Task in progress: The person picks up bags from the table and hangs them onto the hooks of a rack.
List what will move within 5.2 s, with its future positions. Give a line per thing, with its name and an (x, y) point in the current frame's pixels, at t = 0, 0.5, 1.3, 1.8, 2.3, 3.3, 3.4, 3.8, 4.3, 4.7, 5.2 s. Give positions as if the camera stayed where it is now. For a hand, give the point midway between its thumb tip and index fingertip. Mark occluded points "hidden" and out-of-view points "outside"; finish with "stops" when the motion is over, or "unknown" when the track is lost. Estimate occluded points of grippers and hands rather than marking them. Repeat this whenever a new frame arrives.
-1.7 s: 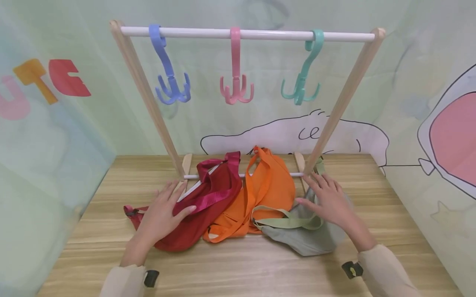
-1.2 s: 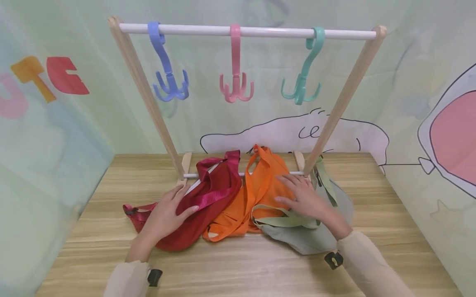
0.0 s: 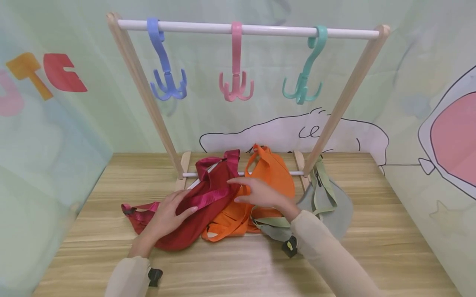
red waist bag: (199, 207) (199, 207) (197, 208) (198, 208) (197, 208) (195, 213) (195, 213) (192, 213) (191, 215) stops
left hand: (187, 198) (188, 199) (191, 202) (192, 202) (192, 202) (187, 198) (186, 198) (179, 192) (175, 186) (173, 183) (171, 179)
right hand: (223, 190) (205, 191) (201, 196) (204, 197) (203, 198) (206, 193) (206, 193) (206, 186) (207, 179) stops

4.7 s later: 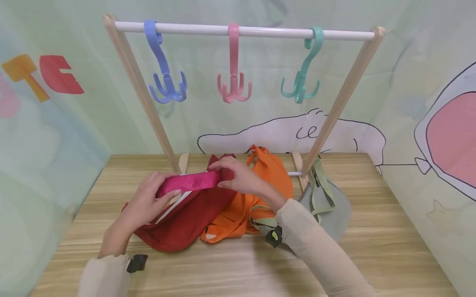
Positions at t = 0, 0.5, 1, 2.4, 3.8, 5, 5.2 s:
left hand: (171, 184) (169, 180) (166, 176) (136, 165) (125, 154) (122, 133) (122, 132)
right hand: (206, 177) (203, 177) (203, 174) (212, 164) (210, 150) (206, 132) (205, 129)

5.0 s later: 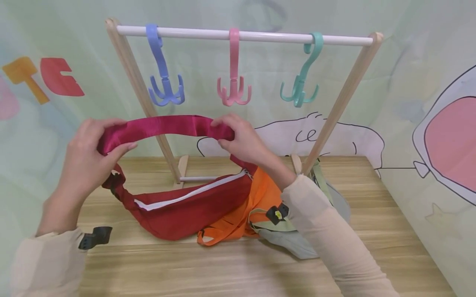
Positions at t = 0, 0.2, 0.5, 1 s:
right hand: (206, 135) (206, 132) (204, 129) (203, 125)

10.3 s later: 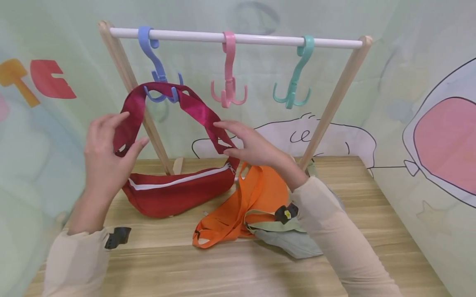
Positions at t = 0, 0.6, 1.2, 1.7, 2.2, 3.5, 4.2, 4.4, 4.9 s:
left hand: (131, 127) (141, 136) (151, 147) (164, 158) (174, 170) (188, 186) (198, 199) (202, 202) (212, 211)
right hand: (211, 139) (218, 145) (223, 157) (228, 164) (234, 171) (236, 182) (236, 189) (237, 191) (238, 196)

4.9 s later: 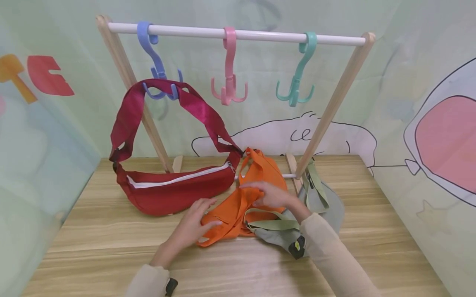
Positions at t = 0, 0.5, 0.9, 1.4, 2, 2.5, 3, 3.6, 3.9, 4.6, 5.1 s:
left hand: (211, 210) (219, 218) (224, 222) (227, 225) (227, 226) (226, 227) (226, 227) (224, 227) (224, 227) stops
right hand: (238, 195) (239, 197) (238, 196) (239, 198) (240, 198) (241, 199) (241, 201) (243, 201) stops

